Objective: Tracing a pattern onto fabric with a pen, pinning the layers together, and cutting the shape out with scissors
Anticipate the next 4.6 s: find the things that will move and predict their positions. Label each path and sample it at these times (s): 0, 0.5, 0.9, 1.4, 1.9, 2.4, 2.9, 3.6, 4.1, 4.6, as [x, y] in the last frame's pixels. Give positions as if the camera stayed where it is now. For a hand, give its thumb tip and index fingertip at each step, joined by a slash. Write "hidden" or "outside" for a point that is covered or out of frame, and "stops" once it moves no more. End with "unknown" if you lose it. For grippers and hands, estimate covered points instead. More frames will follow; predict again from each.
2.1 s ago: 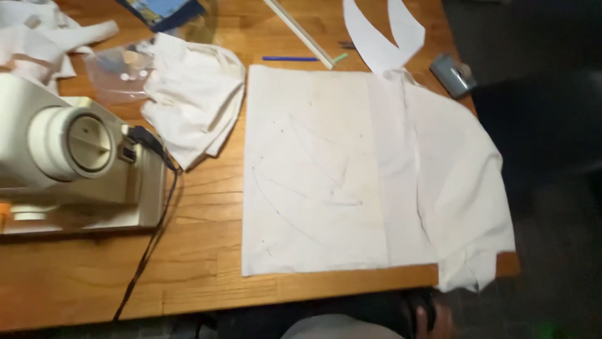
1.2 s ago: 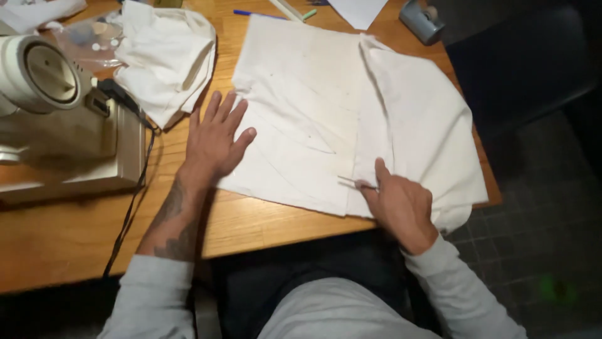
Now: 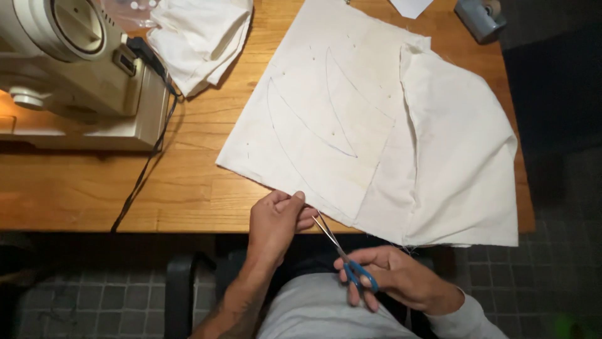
blue-handled scissors: [344, 256] [346, 243] [337, 235] [333, 230] [329, 228] [327, 229] [326, 228] [326, 227] [324, 229] [332, 235]
left hand: [302, 193]/[298, 205] [303, 191]/[299, 212] [308, 199]/[302, 216] [308, 200]/[302, 215] [309, 201]/[301, 217] [307, 201]/[300, 216] [308, 203]/[299, 215] [309, 203]/[299, 216] [308, 204]/[300, 216] [312, 206]/[309, 213]
right hand: [358, 279]/[335, 269] [357, 258]/[340, 260] [345, 250]/[328, 248] [342, 243]/[327, 243] [335, 242]/[323, 244] [332, 241]/[319, 243] [329, 243]/[320, 244] [330, 241]/[324, 247] [328, 245]/[317, 244] [340, 249]/[326, 250]

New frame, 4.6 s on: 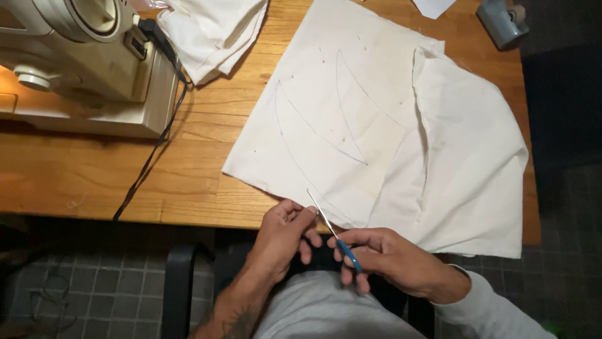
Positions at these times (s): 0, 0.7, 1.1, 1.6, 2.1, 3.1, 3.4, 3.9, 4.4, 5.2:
blue-handled scissors: [337, 239] [364, 258] [361, 257] [337, 233] [331, 232] [328, 225] [326, 223] [321, 218] [316, 211] [308, 203]
left hand: [317, 208]/[313, 215] [314, 211]/[317, 212] [313, 209]/[324, 205] [315, 212]/[326, 209] [313, 212]/[317, 220] [317, 216]/[320, 220] [316, 217]/[314, 221] [316, 217]/[312, 224] [320, 220]/[318, 225] [318, 222]/[322, 227]
right hand: [344, 254]/[329, 254] [378, 273]/[353, 270] [374, 271]/[354, 275] [344, 250]/[331, 253] [338, 250]/[333, 255] [336, 240]/[329, 249] [335, 241]/[328, 247] [328, 234]/[317, 239] [321, 226]/[313, 234] [314, 212]/[304, 225]

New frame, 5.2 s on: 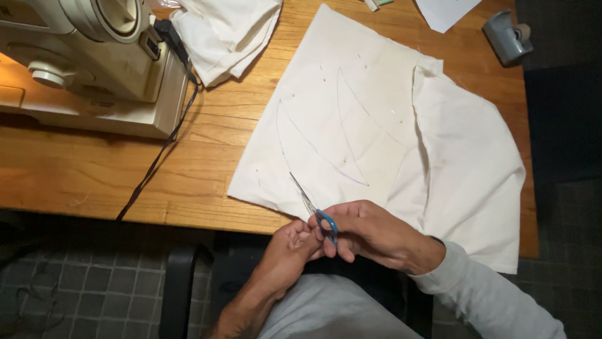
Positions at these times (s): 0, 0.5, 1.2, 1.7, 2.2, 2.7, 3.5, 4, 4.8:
blue-handled scissors: [316, 211] [312, 208] [308, 204] [304, 203] [298, 205] [294, 203] [297, 214] [293, 215] [288, 210]
left hand: [323, 229]/[326, 234] [324, 239]/[325, 239] [326, 237]/[325, 239] [329, 244]/[328, 243] [328, 248]/[327, 247] [325, 247]/[321, 252] [265, 169]/[245, 160] [274, 173]/[272, 160] [275, 189]/[273, 175]
right hand: [322, 220]/[311, 232] [317, 218]/[307, 228] [314, 216]/[304, 223] [309, 214]/[299, 222] [303, 218]/[293, 224] [299, 219]/[289, 221] [302, 230]/[288, 225] [300, 231]/[283, 229] [293, 226]/[278, 223]

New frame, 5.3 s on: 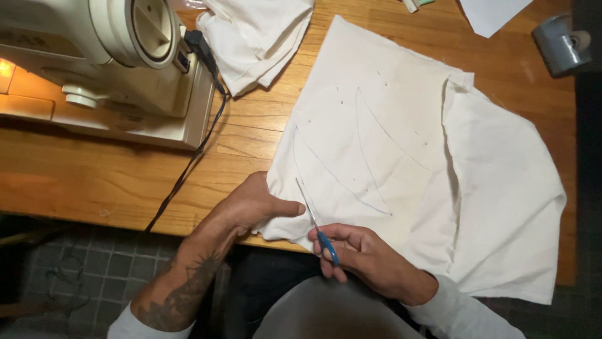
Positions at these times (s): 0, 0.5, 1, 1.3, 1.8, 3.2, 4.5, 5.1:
blue-handled scissors: [318, 231] [314, 226] [311, 221] [312, 222] [305, 213] [302, 222] [295, 221] [292, 216]
left hand: [304, 210]/[301, 195] [303, 213]/[301, 197] [301, 216]/[299, 202] [292, 188]/[283, 172] [291, 189]/[290, 171] [287, 190]/[279, 173] [284, 203]/[275, 182] [285, 210]/[277, 191]
right hand: [323, 248]/[307, 238] [320, 249]/[304, 234] [315, 242]/[301, 230] [316, 241]/[300, 229] [308, 230]/[296, 224] [305, 244]/[292, 230] [297, 238]/[284, 230] [294, 234]/[282, 226]

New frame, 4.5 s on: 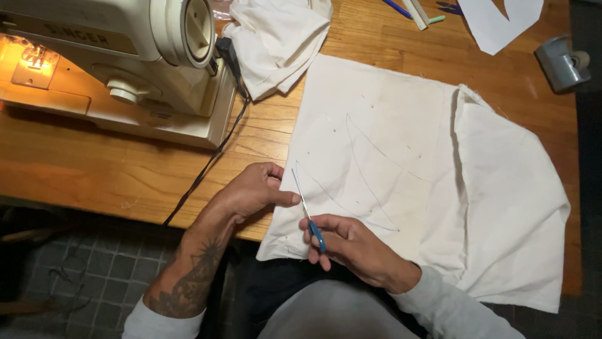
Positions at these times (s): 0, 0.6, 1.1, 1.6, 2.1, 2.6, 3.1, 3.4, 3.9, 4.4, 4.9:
white fabric with traced pattern: [414, 186] [413, 188] [413, 189] [411, 189] [411, 189] [411, 189] [417, 189] [418, 189] [415, 189] [412, 189] [421, 151]
blue-handled scissors: [309, 219] [307, 215] [308, 222] [302, 213] [300, 209] [299, 208] [299, 202] [299, 203] [370, 263] [514, 226] [499, 91]
left hand: [298, 203]/[289, 183] [299, 210]/[292, 191] [294, 182]/[285, 185] [293, 186]/[284, 184] [293, 189]/[284, 189] [293, 193]/[282, 191] [292, 195]/[283, 192] [293, 195]/[282, 193] [274, 169]/[265, 173] [338, 111]/[336, 78] [308, 138]/[293, 131]
right hand: [312, 236]/[298, 229] [309, 232]/[296, 225] [311, 242]/[298, 229] [304, 229]/[292, 220] [298, 227]/[287, 217] [296, 225]/[287, 217] [297, 220]/[291, 216] [300, 219]/[290, 210] [370, 268]/[359, 245] [493, 246]/[526, 237] [504, 105]/[506, 91]

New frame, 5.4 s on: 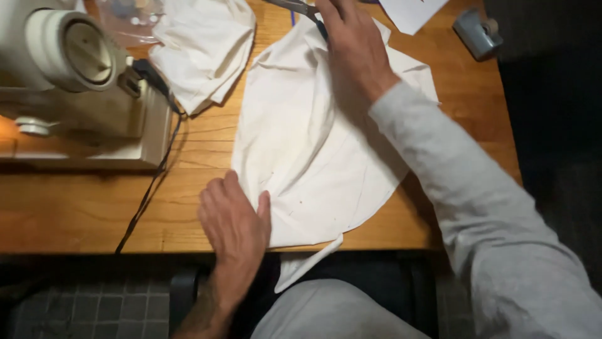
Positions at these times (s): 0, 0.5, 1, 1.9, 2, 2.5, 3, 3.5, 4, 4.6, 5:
white fabric with traced pattern: [325, 137] [323, 137] [327, 140] [327, 139] [322, 140] [306, 144] [308, 137] [306, 139] [309, 146] [316, 141] [319, 142]
blue-handled scissors: [309, 11] [367, 269] [342, 271] [364, 237] [358, 227] [371, 228] [370, 237] [372, 242] [371, 243] [367, 244] [366, 247]
left hand: [265, 194]/[233, 173] [340, 241]/[335, 239] [338, 254]/[342, 241] [351, 194]/[359, 170] [365, 171]/[369, 134] [349, 162]/[325, 119] [388, 105]/[385, 67] [342, 35]/[361, 22] [322, 124]/[353, 108] [391, 86]/[390, 84] [408, 81]/[412, 75]
right hand: [335, 42]/[315, 0] [369, 292]/[362, 265] [337, 292]/[332, 268] [363, 265]/[365, 240] [358, 253]/[359, 236] [376, 255]/[373, 238] [368, 265]/[368, 246] [372, 264]/[368, 247] [364, 269]/[371, 254] [362, 275]/[370, 256] [366, 279]/[370, 258]

